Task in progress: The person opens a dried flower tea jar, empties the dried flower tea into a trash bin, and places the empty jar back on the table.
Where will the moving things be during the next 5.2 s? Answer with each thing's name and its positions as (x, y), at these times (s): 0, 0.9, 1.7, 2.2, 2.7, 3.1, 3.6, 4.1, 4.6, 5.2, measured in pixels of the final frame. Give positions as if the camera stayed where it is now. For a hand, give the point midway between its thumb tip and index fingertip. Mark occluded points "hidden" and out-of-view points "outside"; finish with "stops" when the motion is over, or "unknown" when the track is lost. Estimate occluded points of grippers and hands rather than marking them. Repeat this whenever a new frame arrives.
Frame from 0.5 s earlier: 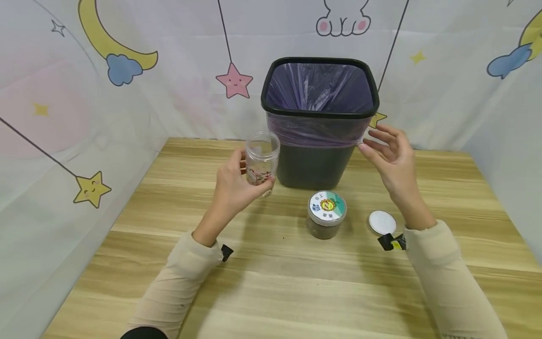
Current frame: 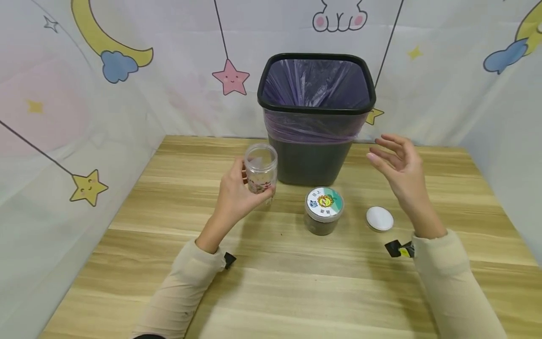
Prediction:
tall clear jar with red lettering: (261, 172) (261, 186) stops
left hand: (260, 173) (259, 183) (258, 185) (259, 184) (255, 178) (245, 184) (246, 225) (280, 238) (293, 221) (307, 208)
right hand: (368, 147) (360, 193) (358, 196) (354, 195) (355, 195) (355, 196) (352, 197) (352, 197) (349, 197) (340, 196)

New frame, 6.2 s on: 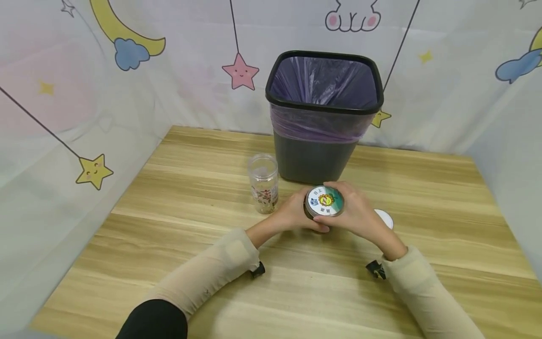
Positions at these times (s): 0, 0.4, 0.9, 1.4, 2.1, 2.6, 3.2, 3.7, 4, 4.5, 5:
round lid with cartoon label: (324, 202) (326, 198) (327, 195) (330, 197) (331, 201) (331, 202) (330, 200) (330, 203) (334, 200) (339, 196) (350, 192)
right hand: (314, 201) (316, 196) (316, 195) (315, 198) (317, 205) (312, 206) (315, 201) (314, 206) (317, 203) (323, 198) (334, 192)

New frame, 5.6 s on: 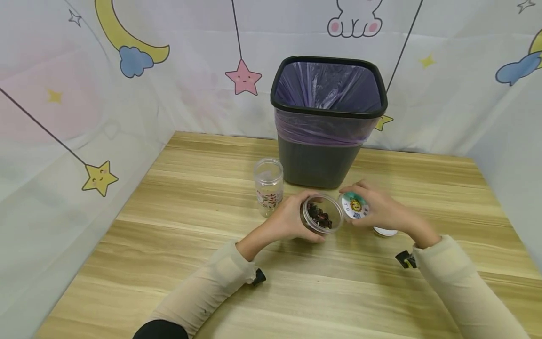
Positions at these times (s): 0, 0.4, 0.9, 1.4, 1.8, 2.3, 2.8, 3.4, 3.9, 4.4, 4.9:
wide clear plastic tea jar: (319, 215) (321, 214) (327, 211) (330, 201) (327, 187) (322, 177) (304, 160) (291, 148) (267, 128) (250, 102) (256, 75)
round lid with cartoon label: (356, 205) (351, 216) (352, 224) stops
left hand: (317, 216) (319, 217) (325, 212) (325, 202) (325, 191) (320, 177) (305, 161) (291, 145) (268, 128) (253, 98) (256, 76)
right hand: (338, 206) (336, 217) (334, 225) (333, 225) (333, 221) (343, 191) (366, 135) (364, 96) stops

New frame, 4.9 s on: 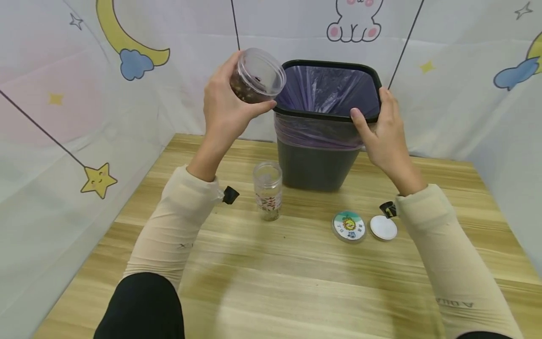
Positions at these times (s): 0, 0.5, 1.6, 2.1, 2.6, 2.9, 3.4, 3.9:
wide clear plastic tea jar: (256, 78) (268, 71) (280, 68) (281, 67) (282, 67) (284, 68) stops
left hand: (256, 79) (266, 72) (274, 64) (275, 50) (277, 51) (278, 51) (282, 50) (282, 49)

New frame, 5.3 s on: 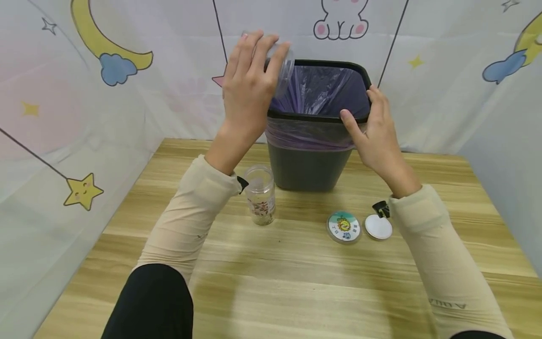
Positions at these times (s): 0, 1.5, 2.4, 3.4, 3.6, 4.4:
wide clear plastic tea jar: (274, 66) (279, 65) (282, 67) (275, 72) (275, 71) (286, 88)
left hand: (270, 50) (277, 50) (279, 51) (262, 59) (267, 68) (284, 87)

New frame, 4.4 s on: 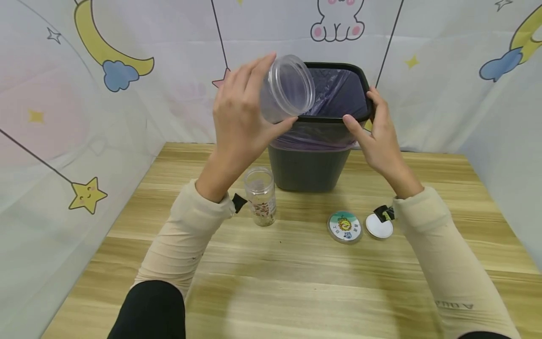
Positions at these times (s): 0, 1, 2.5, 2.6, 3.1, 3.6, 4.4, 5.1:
wide clear plastic tea jar: (283, 89) (288, 109) (314, 187) (313, 191) (308, 205) (308, 210) stops
left hand: (281, 89) (286, 109) (310, 186) (310, 190) (303, 204) (303, 209) stops
right hand: (352, 104) (367, 122) (352, 168) (352, 169) (349, 175) (351, 179) stops

